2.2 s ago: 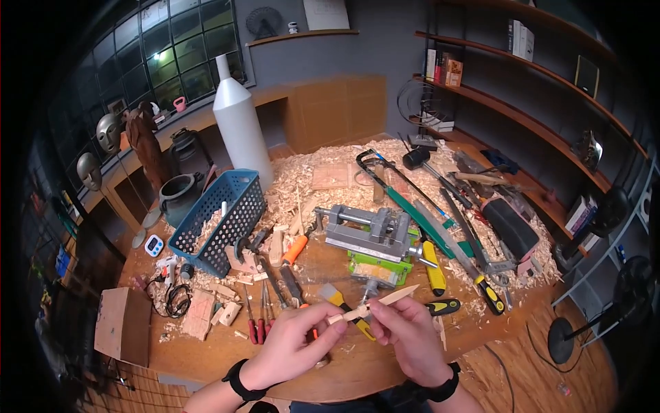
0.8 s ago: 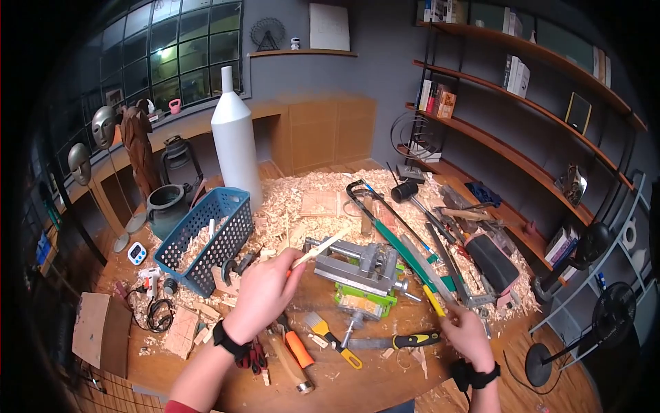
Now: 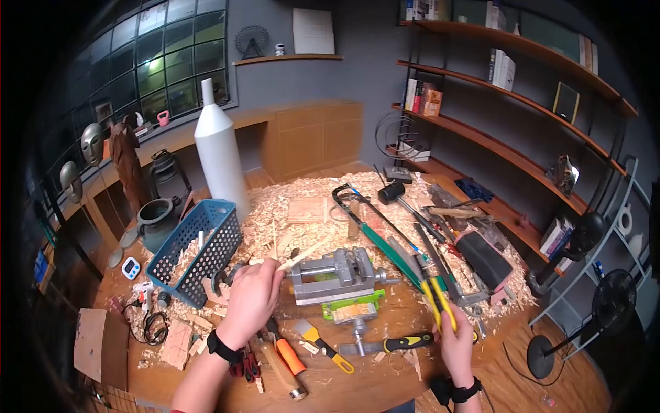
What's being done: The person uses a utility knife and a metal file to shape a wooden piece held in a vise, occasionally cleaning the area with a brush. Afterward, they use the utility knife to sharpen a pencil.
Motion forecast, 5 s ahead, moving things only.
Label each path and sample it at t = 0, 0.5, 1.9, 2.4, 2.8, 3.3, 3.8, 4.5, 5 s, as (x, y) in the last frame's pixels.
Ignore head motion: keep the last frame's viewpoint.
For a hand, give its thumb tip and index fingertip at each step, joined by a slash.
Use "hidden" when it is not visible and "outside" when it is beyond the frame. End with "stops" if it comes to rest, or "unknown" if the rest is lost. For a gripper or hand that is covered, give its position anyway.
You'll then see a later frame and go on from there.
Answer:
small carved wooden sword: (299, 257) (339, 273) (371, 264) (368, 262) (370, 264) (370, 264) (370, 264) (373, 258) (375, 257)
yellow and black utility knife: (435, 296) (414, 307) (389, 286) (372, 283) (371, 283) (368, 283) (369, 278) (386, 283) (381, 278)
left hand: (278, 270)/(272, 271) (318, 291)/(313, 287) (350, 272)/(346, 268) (349, 272)/(345, 268) (352, 271)/(348, 268) (352, 271)/(347, 270) (352, 270)/(347, 269) (350, 266)/(348, 263) (349, 266)/(348, 260)
right hand: (443, 313)/(441, 306) (416, 323)/(404, 314) (389, 310)/(396, 278) (379, 314)/(381, 275) (382, 314)/(381, 274) (378, 319)/(379, 277) (379, 313)/(381, 271) (394, 318)/(394, 280) (387, 315)/(390, 277)

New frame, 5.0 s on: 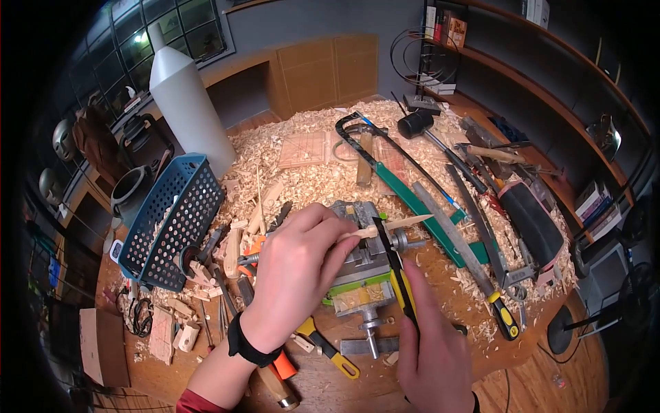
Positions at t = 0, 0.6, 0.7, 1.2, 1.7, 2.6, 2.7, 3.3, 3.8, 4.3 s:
small carved wooden sword: (392, 225) (384, 232) (384, 232) (384, 232) (379, 234) (380, 236) (377, 234) (379, 237) (378, 231) (376, 232)
yellow and black utility knife: (399, 279) (385, 277) (385, 276) (383, 272) (381, 274) (381, 276) (382, 277) (384, 283) (376, 267) (377, 278)
right hand: (407, 324)/(416, 264) (393, 321)/(399, 256) (391, 320)/(398, 256) (394, 317)/(398, 253) (393, 317)/(398, 255) (394, 321)/(395, 258) (394, 322)/(394, 259) (397, 324)/(394, 264) (393, 312)/(390, 250) (393, 319)/(390, 259)

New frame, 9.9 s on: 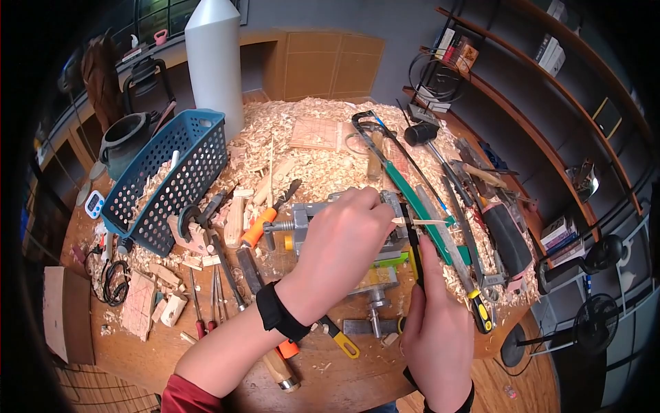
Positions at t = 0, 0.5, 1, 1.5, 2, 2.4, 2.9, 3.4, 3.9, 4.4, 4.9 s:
yellow and black utility knife: (415, 256) (410, 257) (411, 260) (412, 263) (413, 269) (414, 273) (415, 267) (415, 273) (427, 271) (439, 279) (422, 277)
left hand: (390, 224)/(382, 221) (388, 226)/(381, 220) (389, 227)/(383, 223) (390, 229)/(385, 225) (388, 235)/(385, 230) (389, 232)/(384, 228) (390, 231)/(383, 228) (390, 232)/(387, 228) (389, 237)/(389, 222) stops
right hand: (419, 296)/(429, 241) (417, 295)/(426, 242) (410, 305)/(427, 245) (411, 312)/(431, 250) (414, 309)/(430, 256) (414, 315)/(430, 258) (420, 317)/(434, 255) (419, 313)/(429, 259) (426, 307)/(444, 256) (434, 312)/(450, 263) (419, 308)/(432, 259)

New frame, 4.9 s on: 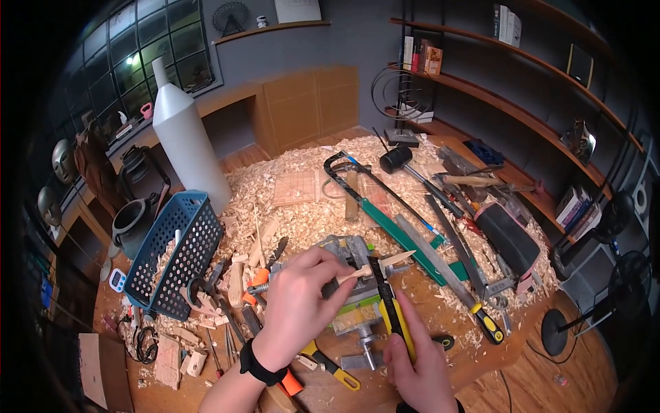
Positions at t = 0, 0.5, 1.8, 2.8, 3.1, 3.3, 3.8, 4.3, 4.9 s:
yellow and black utility knife: (393, 312) (387, 312) (384, 308) (381, 308) (378, 301) (378, 306) (386, 300) (377, 302) (379, 304)
right hand: (394, 341)/(402, 293) (390, 343)/(397, 295) (389, 335)/(393, 283) (390, 338)/(392, 287) (386, 333)/(389, 282) (388, 340)/(390, 289) (400, 339)/(394, 286) (395, 344)/(371, 299) (386, 346)/(368, 300)

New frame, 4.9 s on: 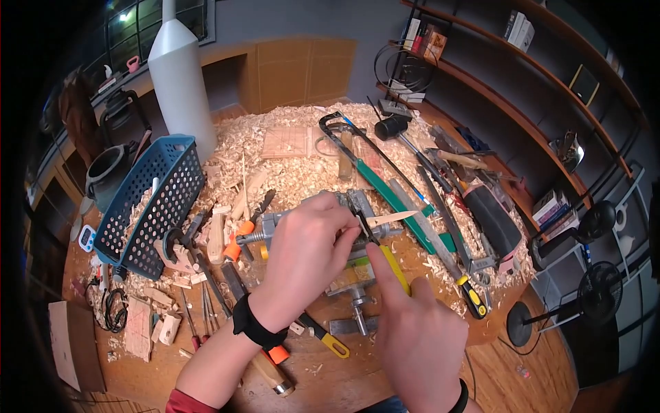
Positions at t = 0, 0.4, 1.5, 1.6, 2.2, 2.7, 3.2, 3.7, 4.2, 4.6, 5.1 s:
small carved wooden sword: (384, 219) (381, 218) (450, 251) (465, 275) (456, 335) (403, 348) (391, 374) outside outside (371, 378) (352, 343)
yellow and black utility knife: (387, 260) (382, 248) (482, 288) (483, 297) (484, 335) (448, 337) (445, 349) (436, 371) (437, 380) (439, 360) (426, 351)
left hand: (351, 231)/(348, 229) (352, 232)/(350, 227) (396, 276)/(405, 258) (415, 305)/(421, 290) (402, 385)/(409, 361) (363, 396)/(375, 375) (344, 401)/(344, 382) (337, 407)/(340, 394) (342, 410)/(347, 397) (344, 412)/(346, 396) (336, 400)/(348, 382)
right hand: (391, 306)/(376, 255) (385, 298)/(371, 245) (424, 304)/(448, 301) (421, 313)/(449, 313) (410, 364)/(440, 357) (392, 386)/(419, 363) (358, 405)/(400, 389) outside/(392, 408) outside/(397, 412) (354, 411)/(392, 401) (366, 382)/(395, 378)

